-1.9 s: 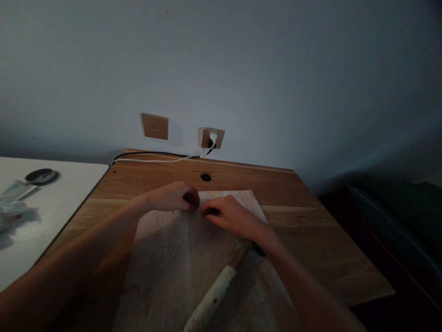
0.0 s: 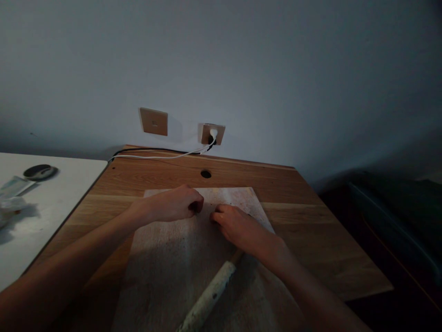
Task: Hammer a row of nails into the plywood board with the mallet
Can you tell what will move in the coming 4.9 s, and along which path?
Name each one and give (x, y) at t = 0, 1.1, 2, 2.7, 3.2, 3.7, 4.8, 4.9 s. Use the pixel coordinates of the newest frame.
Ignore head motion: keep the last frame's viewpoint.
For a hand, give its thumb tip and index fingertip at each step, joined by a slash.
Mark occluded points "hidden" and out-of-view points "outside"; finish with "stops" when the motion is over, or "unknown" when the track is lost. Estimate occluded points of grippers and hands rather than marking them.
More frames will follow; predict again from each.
left hand: (189, 210)/(196, 217) (189, 211)/(196, 218) (189, 213)/(195, 222) (189, 219)/(195, 228) (189, 218)/(191, 228) (188, 219)/(191, 230) (201, 229)/(218, 212) (201, 230)/(219, 209)
right hand: (220, 219)/(214, 228) (221, 222)/(215, 228) (226, 220)/(218, 228) (225, 225)/(217, 233) (222, 227)/(213, 234) (222, 227)/(213, 236) (217, 231)/(204, 231) (218, 232)/(204, 232)

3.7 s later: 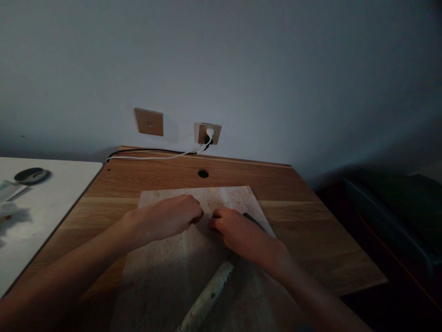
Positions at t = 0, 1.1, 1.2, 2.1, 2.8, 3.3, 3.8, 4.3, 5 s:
left hand: (185, 220)/(189, 230) (199, 229)/(215, 212) (199, 231)/(217, 208) (198, 227)/(215, 208) (203, 226)/(216, 208) (201, 224)/(202, 217) (201, 227)/(200, 221) stops
right hand: (220, 227)/(211, 236) (215, 231)/(202, 232) (216, 232)/(202, 232) (216, 228)/(204, 224) (214, 230)/(202, 227) (210, 228)/(204, 233) (212, 228)/(204, 235) (211, 230)/(205, 238) (209, 232)/(205, 238)

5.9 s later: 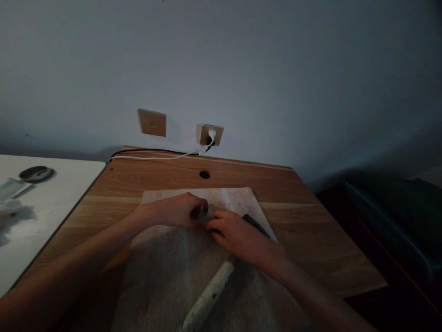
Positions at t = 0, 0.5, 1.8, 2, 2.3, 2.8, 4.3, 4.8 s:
plywood board: (199, 261) (199, 261) (199, 261) (199, 261) (199, 261) (199, 261) (201, 265) (144, 252)
left hand: (201, 229)/(201, 221) (202, 229)/(201, 222) (200, 227)/(202, 216) (199, 227)/(200, 216) (198, 216)/(197, 206) (214, 189)/(209, 197) outside/(195, 319) (54, 315)/(79, 281)
right hand: (212, 233)/(205, 237) (213, 233)/(206, 237) (215, 232)/(209, 242) (213, 233)/(206, 240) (206, 239)/(197, 236) (259, 231)/(253, 232) (263, 231)/(261, 218) (222, 244)/(220, 221)

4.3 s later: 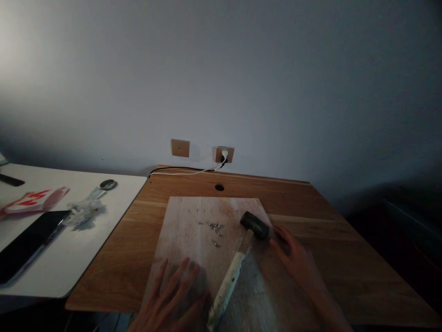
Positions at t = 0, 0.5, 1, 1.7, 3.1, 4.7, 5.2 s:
black rubber mallet with pale handle: (239, 259) (239, 259) (239, 259) (239, 259) (278, 262) stops
plywood board: (215, 260) (172, 244) (181, 242) (241, 257) (236, 250) stops
left hand: (192, 322)/(209, 297) (117, 277)/(130, 259) (105, 261)/(125, 247) (219, 219)/(221, 211) (235, 193)/(255, 193) unknown
right hand: (272, 238)/(273, 228) (233, 245)/(232, 227) (236, 242)/(237, 225) (300, 254)/(297, 243) (273, 266)/(261, 259) (269, 270)/(261, 262) (270, 270)/(262, 262)

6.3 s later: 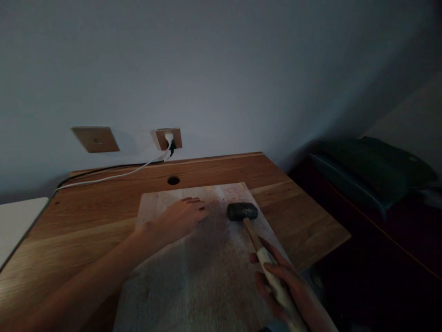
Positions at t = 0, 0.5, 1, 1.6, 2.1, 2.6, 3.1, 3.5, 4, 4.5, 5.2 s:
black rubber mallet with pale handle: (263, 257) (277, 238) (272, 240) (271, 240) (271, 240) (271, 241) (274, 240) (274, 244) (274, 242) (267, 231) (265, 232)
left hand: (199, 215)/(203, 221) (201, 214)/(206, 216) (169, 226)/(177, 223) (190, 215)/(201, 204) (200, 218)/(214, 213) (207, 218)/(219, 219) (226, 197)/(233, 195) (227, 197)/(235, 195) (229, 198)/(235, 196) (230, 198)/(237, 190) (230, 200)/(236, 189)
right hand: (261, 257)/(249, 244) (270, 240)/(267, 223) (269, 244)/(264, 222) (270, 248)/(264, 223) (270, 247)/(263, 221) (270, 246)/(264, 222) (269, 241)/(264, 220) (267, 241)/(262, 223) (260, 234)/(253, 221) (253, 210)/(250, 201) (251, 211)/(247, 200)

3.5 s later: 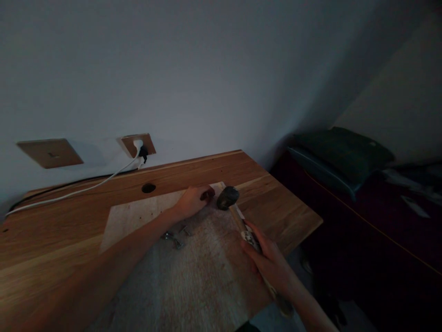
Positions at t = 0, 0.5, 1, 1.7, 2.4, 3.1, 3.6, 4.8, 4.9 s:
black rubber mallet with pale handle: (250, 241) (249, 239) (242, 230) stops
right hand: (242, 240)/(239, 222) (235, 233)/(230, 221) (227, 210)/(226, 201) (225, 212)/(223, 201) stops

